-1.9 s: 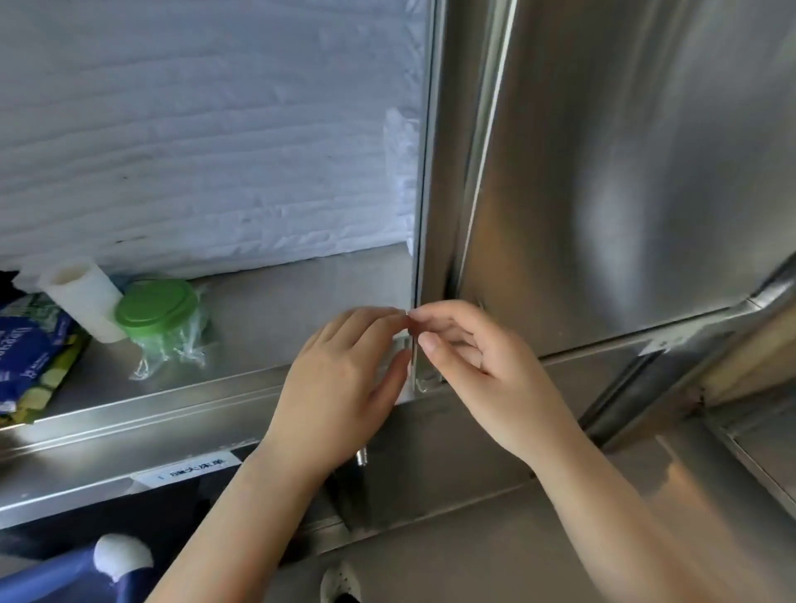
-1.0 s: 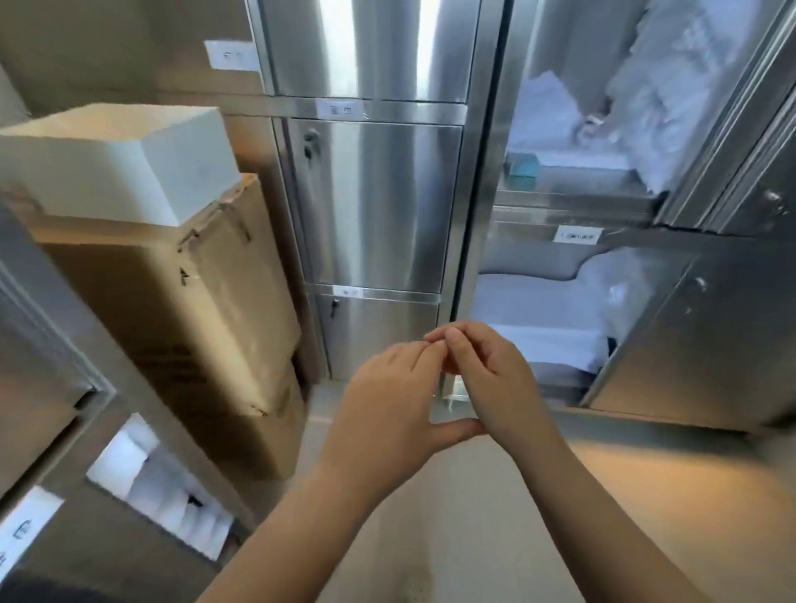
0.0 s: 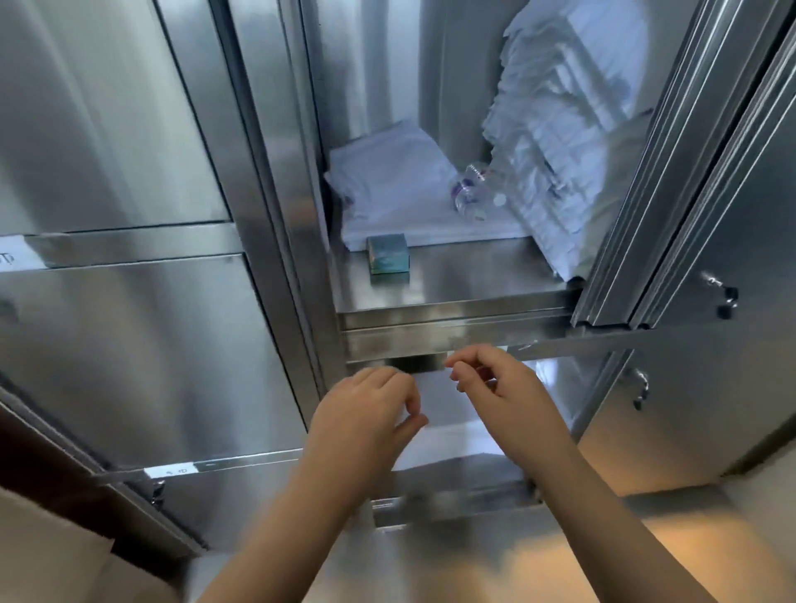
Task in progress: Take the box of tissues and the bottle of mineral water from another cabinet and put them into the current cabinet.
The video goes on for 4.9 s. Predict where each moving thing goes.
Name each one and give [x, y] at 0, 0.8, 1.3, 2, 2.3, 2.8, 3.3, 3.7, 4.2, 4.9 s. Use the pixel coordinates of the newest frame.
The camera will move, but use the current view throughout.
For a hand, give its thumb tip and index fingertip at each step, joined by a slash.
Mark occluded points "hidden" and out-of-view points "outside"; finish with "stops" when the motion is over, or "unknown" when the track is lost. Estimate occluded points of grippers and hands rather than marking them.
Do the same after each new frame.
light blue tissue box: [388, 254] [388, 254] [390, 244] [388, 248] [392, 253] [403, 271] [376, 334] outside hidden hidden
water bottle with purple label: [468, 196] [468, 196] [468, 196] [468, 185] [476, 189] [476, 191] [447, 255] [359, 592] hidden hidden
left hand: [421, 421]/[410, 415] [435, 276]/[435, 269] [417, 249]/[403, 234] [418, 253]/[404, 233] [414, 257]/[382, 241] [424, 274]/[396, 257] [407, 339]/[365, 320] outside unknown
right hand: [456, 363]/[442, 367] [467, 255]/[461, 256] [457, 218]/[452, 215] [472, 221]/[468, 202] [481, 220]/[482, 203] [483, 199]/[491, 178] [432, 224]/[445, 195] [310, 529]/[317, 468] unknown

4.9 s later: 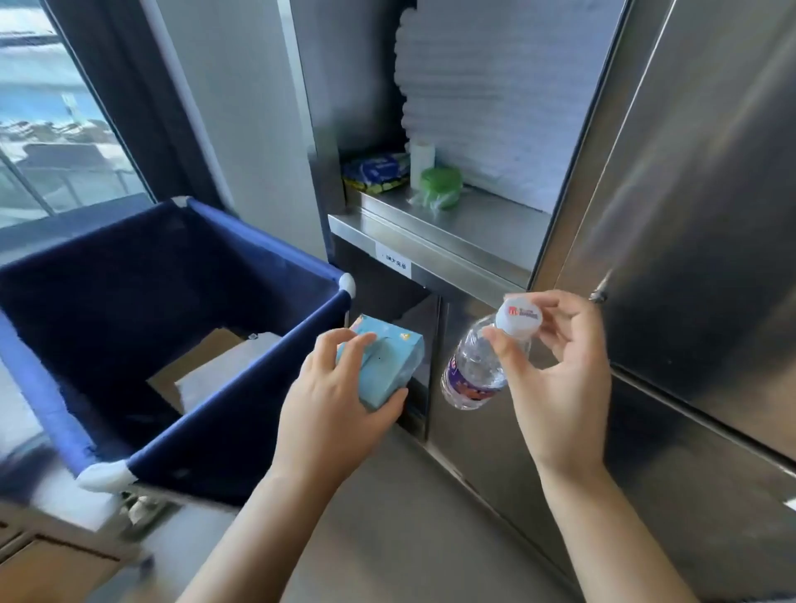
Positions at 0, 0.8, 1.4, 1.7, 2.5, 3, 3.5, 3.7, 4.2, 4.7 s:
light blue tissue box: [387, 359] [416, 172] [395, 170] [390, 173] [394, 170] [404, 167] [410, 167] [408, 170] [405, 170] [394, 166]
water bottle with purple label: [483, 359] [443, 146] [464, 157] [476, 166] [480, 151] [459, 133] stops
left hand: [401, 392]/[374, 341] [419, 186]/[412, 159] [399, 183]/[391, 159] [393, 187]/[387, 162] [396, 183]/[390, 159] [402, 174]/[403, 145] [401, 182]/[408, 141] [391, 183]/[411, 140] [394, 190]/[421, 150] [389, 186]/[402, 145]
right hand: [485, 329]/[525, 300] [469, 116]/[487, 99] [465, 153]/[501, 113] [461, 184]/[489, 164] [465, 190]/[481, 181] [419, 187]/[417, 152] [434, 189]/[429, 153] [434, 189]/[430, 155] [436, 186]/[437, 157] [433, 193]/[437, 192]

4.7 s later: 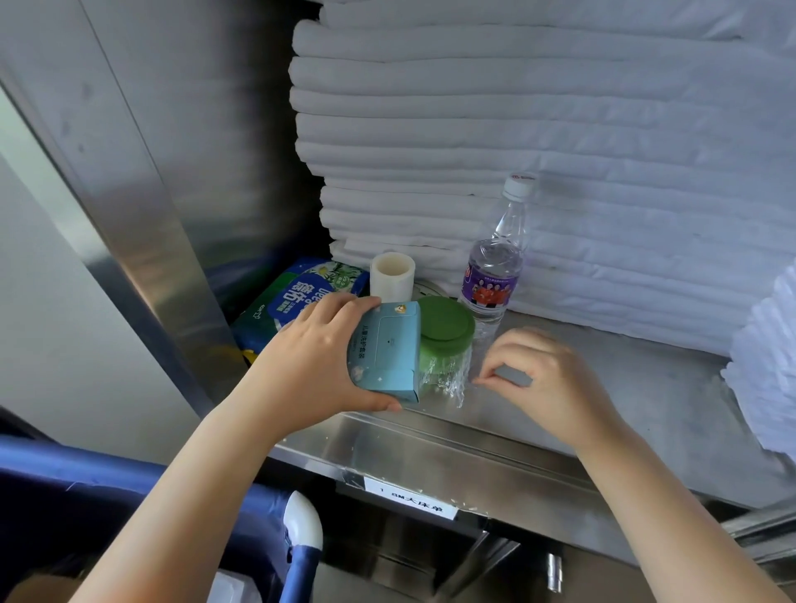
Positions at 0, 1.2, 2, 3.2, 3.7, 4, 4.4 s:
light blue tissue box: [387, 349] [366, 364] [382, 382] [381, 355] [383, 348] [386, 351] [405, 384]
jar with green lid: [444, 338] [444, 338] [423, 338] [449, 347] [449, 338] [454, 345] [492, 374]
left hand: [402, 409]/[379, 293] [396, 406]/[347, 317] [399, 428]/[358, 337] [403, 388]/[347, 335] [393, 395]/[343, 343] [392, 394]/[349, 337] [607, 505]/[573, 427]
right hand: [473, 376]/[484, 377] [397, 404]/[390, 380] [443, 380]/[426, 328] [473, 379]/[465, 345] [460, 369]/[461, 345] [466, 371]/[462, 340] [625, 511]/[619, 448]

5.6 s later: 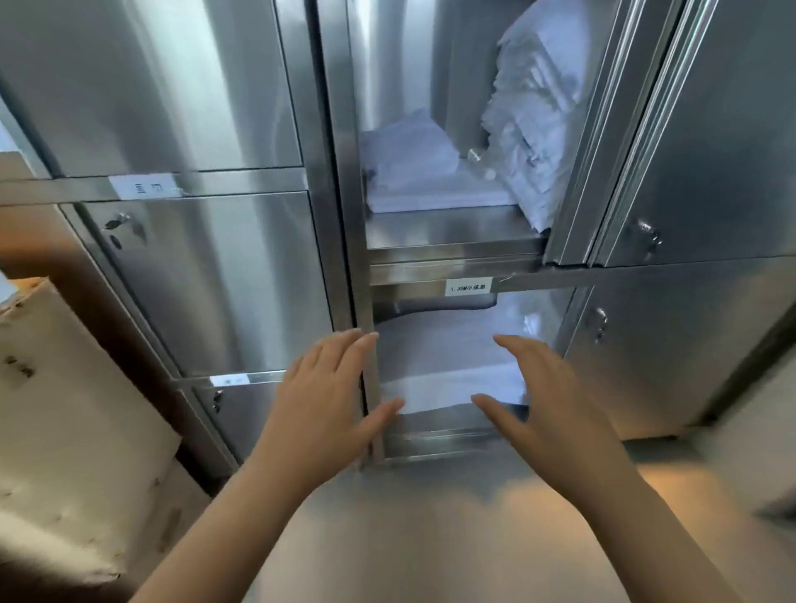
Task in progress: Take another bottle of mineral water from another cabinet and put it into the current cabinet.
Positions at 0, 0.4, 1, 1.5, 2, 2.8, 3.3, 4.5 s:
water bottle with red and white label: [479, 163] [479, 163] [479, 163] [484, 156] [472, 143] [475, 178] [477, 177] [480, 195]
left hand: [401, 398]/[375, 334] [503, 230]/[489, 198] [477, 170]/[483, 151] [481, 180]/[493, 171] [482, 137]/[478, 125] [483, 173]/[473, 163] [486, 198]/[476, 170] [492, 216]/[469, 191]
right hand: [475, 398]/[487, 336] [555, 234]/[565, 200] [489, 183]/[498, 165] [484, 172]/[491, 159] [482, 173]/[489, 156] [471, 175]/[482, 158] [480, 158]/[482, 141] [485, 174]/[492, 136]

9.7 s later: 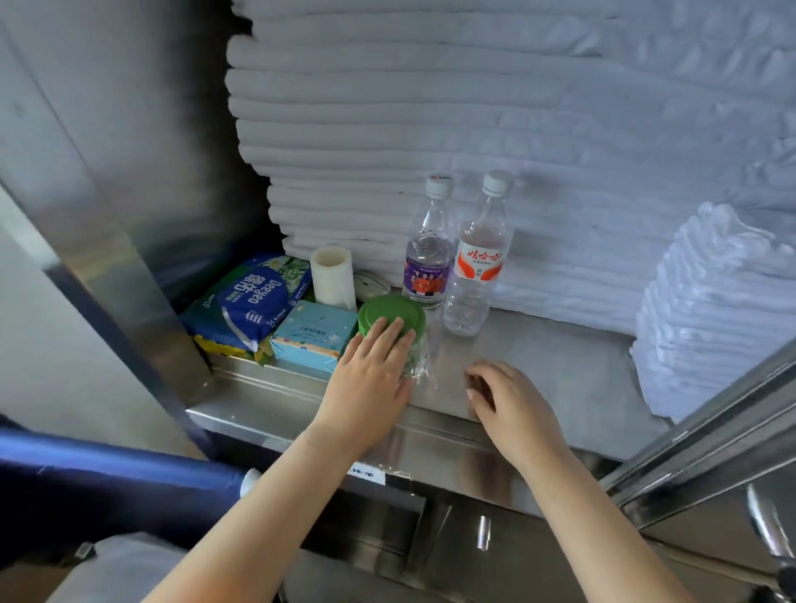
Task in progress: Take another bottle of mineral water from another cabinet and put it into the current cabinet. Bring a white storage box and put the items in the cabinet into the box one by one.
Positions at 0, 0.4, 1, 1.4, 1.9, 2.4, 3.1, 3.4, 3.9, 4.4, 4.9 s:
left hand: [415, 369]/[414, 319] [414, 376]/[412, 319] outside unknown
right hand: [470, 385]/[468, 365] [479, 396]/[473, 377] outside unknown

